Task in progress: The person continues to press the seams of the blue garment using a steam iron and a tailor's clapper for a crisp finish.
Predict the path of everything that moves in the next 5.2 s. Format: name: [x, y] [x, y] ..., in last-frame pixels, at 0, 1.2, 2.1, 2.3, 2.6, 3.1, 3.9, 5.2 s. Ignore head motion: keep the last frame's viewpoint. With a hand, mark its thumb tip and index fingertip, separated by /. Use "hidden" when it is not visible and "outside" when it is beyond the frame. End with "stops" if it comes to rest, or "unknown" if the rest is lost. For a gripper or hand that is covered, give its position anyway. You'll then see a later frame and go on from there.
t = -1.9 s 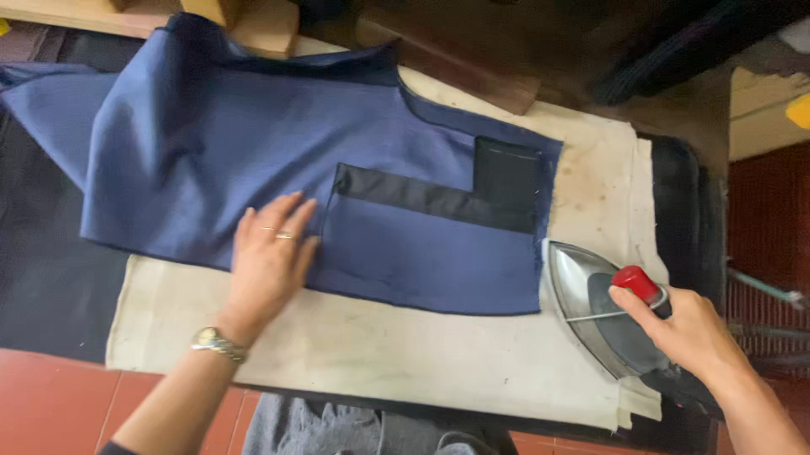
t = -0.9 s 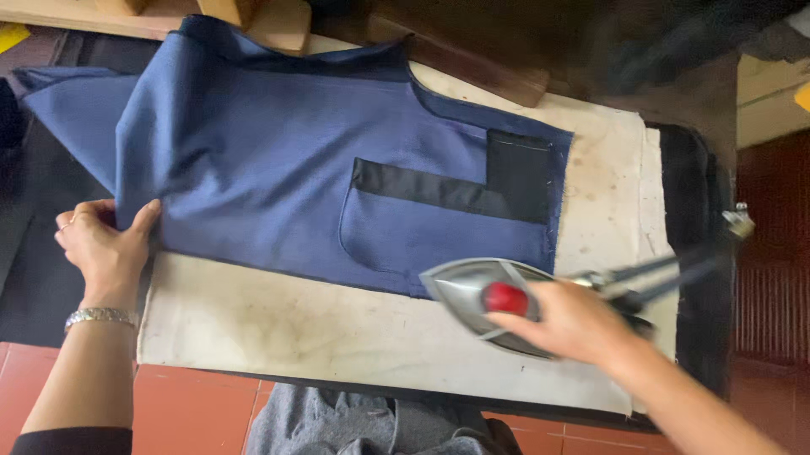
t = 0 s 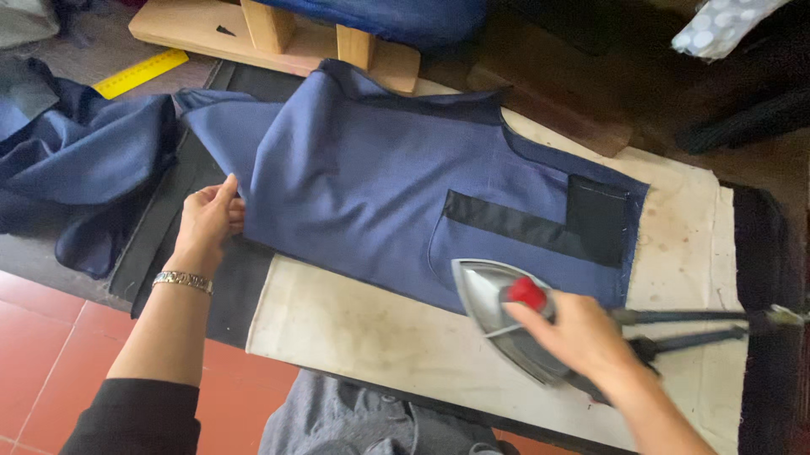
steam iron with red knob: [529, 324] [465, 257] [611, 366] [589, 348] [545, 326] [410, 289] [499, 300] [749, 254]
blue trouser piece with black pocket trim: [418, 196] [415, 190] [430, 203] [434, 206] [433, 200] [434, 204] [442, 204] [442, 204]
dark wooden tailor's clapper: [551, 107] [551, 107] [551, 107] [551, 107] [551, 107] [551, 107] [551, 107] [472, 300]
left hand: [234, 176]/[239, 195] [213, 145]/[228, 147] [237, 144]/[242, 143] [220, 171]/[238, 209] [290, 230]/[276, 248] [280, 236]/[261, 251] [440, 119]/[446, 98] [489, 323]/[502, 285]
right hand: [510, 310]/[540, 331] [450, 226]/[483, 260] [630, 342]/[662, 392] [605, 324]/[636, 372] [538, 314]/[573, 343] [376, 281]/[416, 296] [464, 306]/[515, 314] [765, 209]/[761, 237]

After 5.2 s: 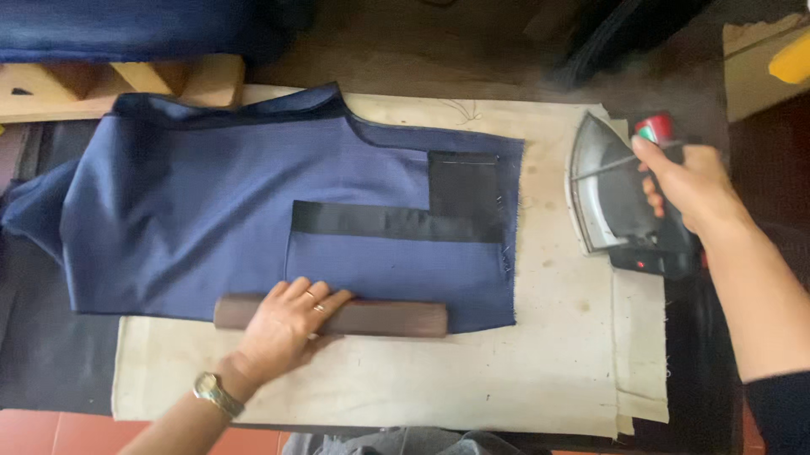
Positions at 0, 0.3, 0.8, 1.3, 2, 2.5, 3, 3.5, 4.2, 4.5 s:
steam iron with red knob: [626, 196] [616, 185] [614, 179] [614, 179] [614, 179] [614, 179] [614, 179] [614, 179] [614, 179] [623, 177]
blue trouser piece with black pocket trim: [285, 215] [285, 215] [285, 215] [285, 215] [283, 228] [385, 277] [388, 200] [415, 238] [401, 246] [401, 246]
dark wooden tailor's clapper: [332, 316] [422, 332] [363, 418] [359, 411] stops
left hand: [346, 339]/[353, 296] [417, 349]/[438, 312] [337, 422]/[342, 380] [243, 323]/[253, 309] [201, 296]/[216, 281] [164, 235]/[174, 213] outside/[8, 58] [169, 225]/[187, 220] [293, 273]/[330, 254] [443, 350]/[469, 317]
right hand: [635, 141]/[641, 172] [617, 127]/[642, 148] [515, 279]/[531, 274] [422, 335]/[409, 342] [449, 293]/[444, 272] unknown

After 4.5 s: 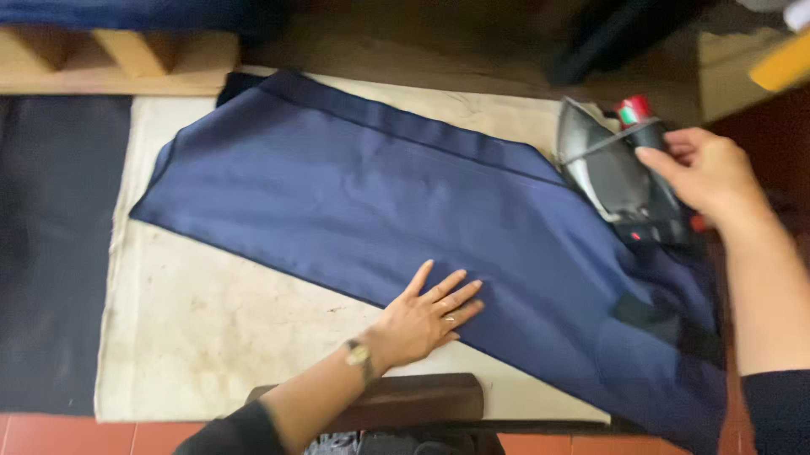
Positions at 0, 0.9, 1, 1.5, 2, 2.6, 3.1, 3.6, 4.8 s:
steam iron with red knob: [623, 174] [643, 224] [599, 277] [557, 392] [445, 329] [427, 320] [240, 244] [399, 309] [635, 168]
blue trouser piece with black pocket trim: [437, 227] [437, 227] [437, 227] [411, 236] [414, 228] [418, 209] [425, 226] stops
dark wooden tailor's clapper: [373, 402] [25, 265] [4, 261] [6, 274] [6, 274] [6, 274] [9, 275] [48, 228] [452, 334]
left hand: [454, 340]/[480, 307] [47, 292]/outside [30, 279]/outside [168, 198]/[136, 207] [172, 202]/[140, 183] [165, 202]/[130, 188] [58, 201]/[27, 191] [89, 243]/[55, 203] [504, 352]/[518, 346]
right hand: [645, 156]/[661, 146] [691, 192]/[725, 249] [635, 263]/[646, 290] [547, 407]/[574, 407] [404, 334]/[447, 344] [387, 323]/[435, 346] [127, 229]/[198, 240] [349, 312]/[404, 326] [649, 96]/[686, 142]

